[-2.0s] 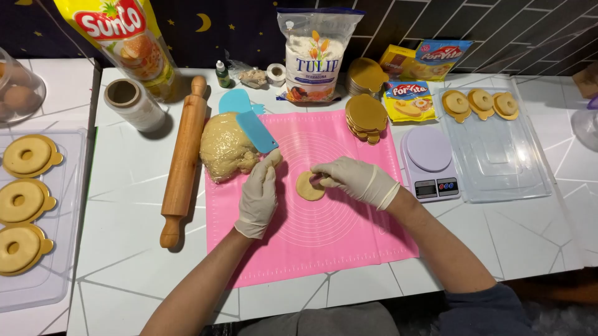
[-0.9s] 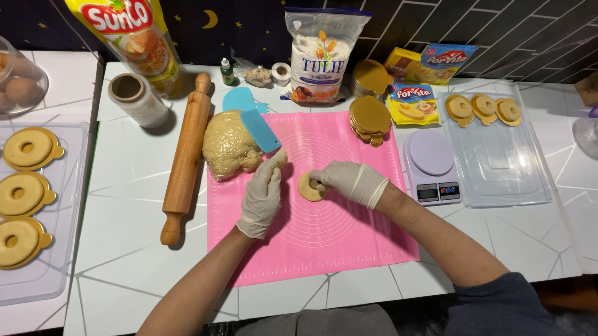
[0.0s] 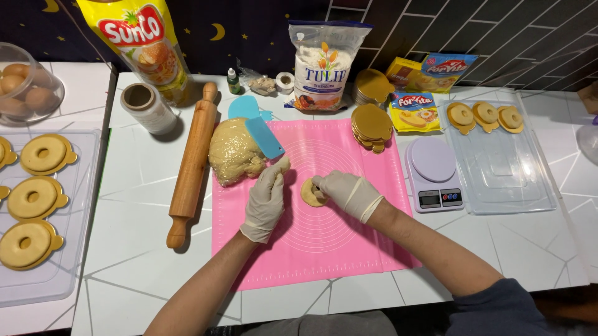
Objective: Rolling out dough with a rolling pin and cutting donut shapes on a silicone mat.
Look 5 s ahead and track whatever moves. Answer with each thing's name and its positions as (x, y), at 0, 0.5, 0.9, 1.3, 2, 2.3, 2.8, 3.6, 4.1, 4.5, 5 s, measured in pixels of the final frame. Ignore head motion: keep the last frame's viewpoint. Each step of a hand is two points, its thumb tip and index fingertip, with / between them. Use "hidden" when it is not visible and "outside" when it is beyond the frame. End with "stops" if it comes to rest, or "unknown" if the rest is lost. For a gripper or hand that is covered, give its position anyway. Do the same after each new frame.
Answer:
small metal cylinder cutter: (317, 189) (317, 189) (316, 187) (316, 189) (317, 188) (319, 187) (315, 175) (309, 182) (319, 170) (327, 135) (328, 134)
left hand: (280, 176)/(288, 163) (281, 177)/(289, 164) (281, 177)/(289, 164) (281, 177)/(289, 164) (281, 178)/(288, 164) (281, 178)/(289, 165) (306, 189)/(298, 168) (293, 176)/(298, 170) (278, 167)/(276, 162) (283, 168)/(275, 160) (260, 156)/(252, 143)
right hand: (322, 199)/(319, 187) (321, 206)/(315, 191) (321, 205)/(316, 191) (318, 208)/(312, 195) (318, 200)/(317, 187) (315, 193)/(314, 180) (321, 169)/(315, 163) (320, 176)/(312, 171) (330, 167)/(324, 156) (324, 132)/(325, 120) (352, 145)/(352, 135)

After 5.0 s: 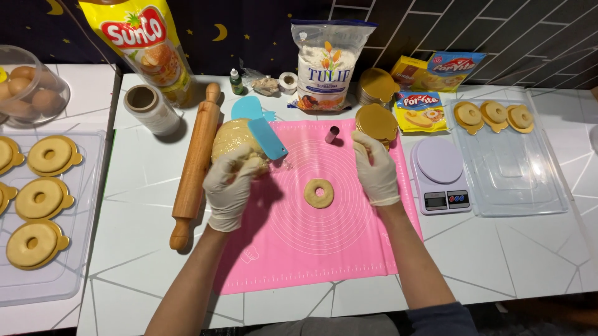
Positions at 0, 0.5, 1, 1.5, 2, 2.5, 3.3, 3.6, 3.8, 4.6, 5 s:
round gold cardboard base: (377, 121) (377, 121) (377, 121) (377, 121) (377, 121) (377, 121) (377, 121) (376, 121) (377, 120) (389, 123) (301, 184)
clear plastic wrap sheet: (236, 140) (243, 144) (246, 149) (240, 150) (241, 153) (243, 147) (244, 149) (247, 148) (246, 148) (242, 152) (242, 152)
left hand: (263, 158)/(255, 145) (259, 191)/(256, 184) (240, 151)/(226, 143) (272, 172)/(266, 166) (264, 193)/(266, 192) (268, 173)/(268, 172) (264, 182)/(260, 184) (272, 172)/(243, 139) (274, 173)/(241, 138) (217, 160)/(208, 140) (306, 183)/(301, 167)
right hand: (355, 146)/(356, 136) (372, 163)/(369, 152) (288, 184)/(291, 172) (272, 168)/(282, 166) (271, 161)/(276, 158) (272, 173)/(272, 169) (345, 147)/(348, 144) (362, 131)/(403, 111) (361, 132)/(391, 113) (402, 119)/(403, 121) (309, 176)/(308, 167)

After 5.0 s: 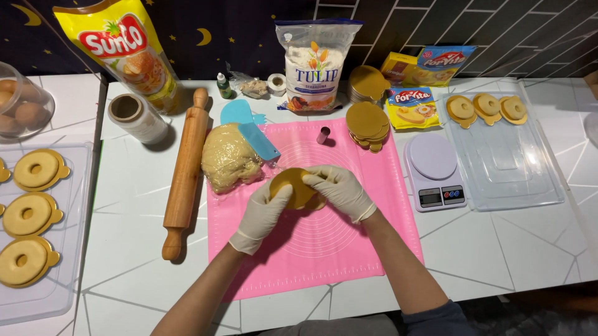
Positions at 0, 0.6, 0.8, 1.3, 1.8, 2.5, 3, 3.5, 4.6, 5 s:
donut-shaped dough round: (315, 201) (310, 196) (309, 197) (312, 199) (301, 198) (286, 195) (286, 190) (296, 195) (282, 200) (292, 202)
round gold cardboard base: (292, 189) (275, 178) (277, 179) (278, 177) (299, 193) (285, 196) (284, 190) (294, 195) (281, 199) (292, 201)
left hand: (298, 187)/(293, 171) (270, 176)/(273, 166) (269, 179)/(272, 169) (264, 174)/(275, 162) (280, 182)/(300, 172) (286, 183)/(283, 180) (261, 165)/(276, 170) (274, 186)/(281, 189) (290, 186)/(281, 185) (275, 185)/(281, 191)
right hand: (301, 179)/(300, 171) (309, 191)/(303, 182) (304, 195)/(305, 185) (299, 202)/(298, 197) (295, 187)/(295, 177) (299, 194)/(291, 172) (294, 201)/(290, 169) (298, 189)/(301, 177) (282, 211)/(295, 171) (284, 196)/(290, 175)

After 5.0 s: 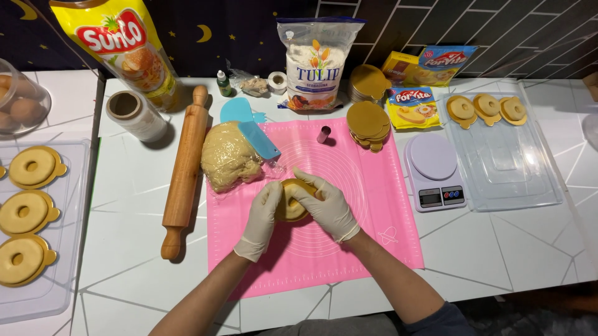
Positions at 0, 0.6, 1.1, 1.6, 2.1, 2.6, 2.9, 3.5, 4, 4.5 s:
donut-shaped dough round: (293, 201) (287, 197) (281, 200) (289, 194) (290, 192) (290, 195) (310, 175) (495, 131) (508, 137) (528, 133)
round gold cardboard base: (293, 200) (286, 197) (280, 200) (288, 194) (290, 193) (290, 196) (310, 177) (494, 134) (508, 139) (528, 135)
left hand: (275, 184)/(282, 190) (292, 183)/(283, 177) (297, 189)/(279, 180) (283, 181)/(280, 174) (272, 173)/(281, 175) (274, 177)/(279, 176) (259, 172)/(286, 173) (271, 178)/(287, 174) stops
right hand: (285, 195)/(291, 174) (303, 180)/(299, 188) (292, 186)/(290, 193) (306, 179)/(304, 186) (308, 177)/(306, 184) (301, 184)/(301, 186) (329, 168)/(325, 170) (503, 148)/(499, 146) (513, 152)/(508, 148) (530, 144)/(532, 137)

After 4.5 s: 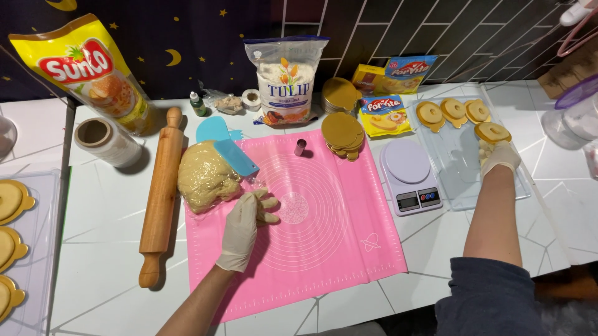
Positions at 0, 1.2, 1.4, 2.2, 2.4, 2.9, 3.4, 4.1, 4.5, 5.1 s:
clear plastic wrap sheet: (209, 177) (209, 177) (209, 177) (205, 169) (206, 171) (204, 172) (206, 170) (209, 165) (210, 168) (211, 171)
small lump of dough: hidden hidden hidden hidden hidden hidden (238, 192) (236, 195) (306, 216) hidden
left hand: (252, 197)/(267, 192) (289, 221)/(292, 210) (252, 201)/(252, 188) (238, 200)/(218, 174) (215, 184)/(203, 187) (211, 179)/(201, 185) (211, 179)/(203, 185) (220, 198)/(212, 175) (223, 189)/(221, 184) (223, 184)/(218, 182)
right hand: (495, 143)/(496, 136) (324, 219)/(318, 204) (283, 235)/(283, 223) (238, 173)/(242, 165) (240, 166)/(246, 159) (218, 211)/(223, 180) (236, 210)/(238, 192) (233, 203)/(234, 193) (299, 200)/(296, 204) (417, 214)/(420, 199)

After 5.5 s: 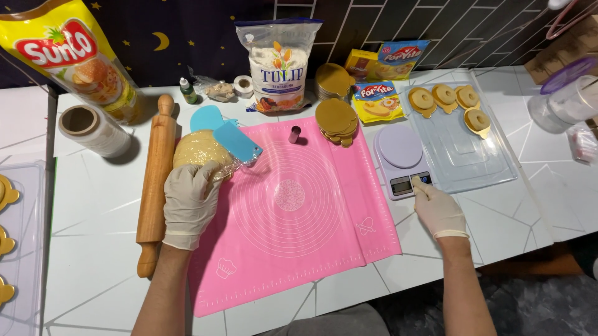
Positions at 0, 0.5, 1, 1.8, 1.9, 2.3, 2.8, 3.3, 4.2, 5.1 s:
clear plastic wrap sheet: (206, 155) (204, 156) (204, 156) (203, 167) (203, 166) (204, 165) (203, 163) (203, 162) (203, 162) (201, 156)
small lump of dough: hidden hidden (335, 189) (305, 177) (305, 176) (306, 172) (361, 146) (363, 152) (399, 140) (399, 140)
left hand: (218, 170)/(215, 166) (218, 172)/(215, 166) (227, 179)/(225, 179) (261, 203)/(243, 194) (260, 202)/(243, 192) (259, 195)/(244, 178) (255, 191)/(241, 182) (251, 192)/(242, 183) (252, 190)/(242, 179) (223, 168)/(216, 172)
right hand: (419, 192)/(415, 181) (418, 195)/(413, 184) (325, 193)/(330, 168) (299, 164)/(300, 153) (298, 164)/(300, 153) (299, 166)/(299, 153) (353, 152)/(363, 132) (349, 154)/(364, 137) (314, 187)/(313, 176) (276, 214)/(272, 201)

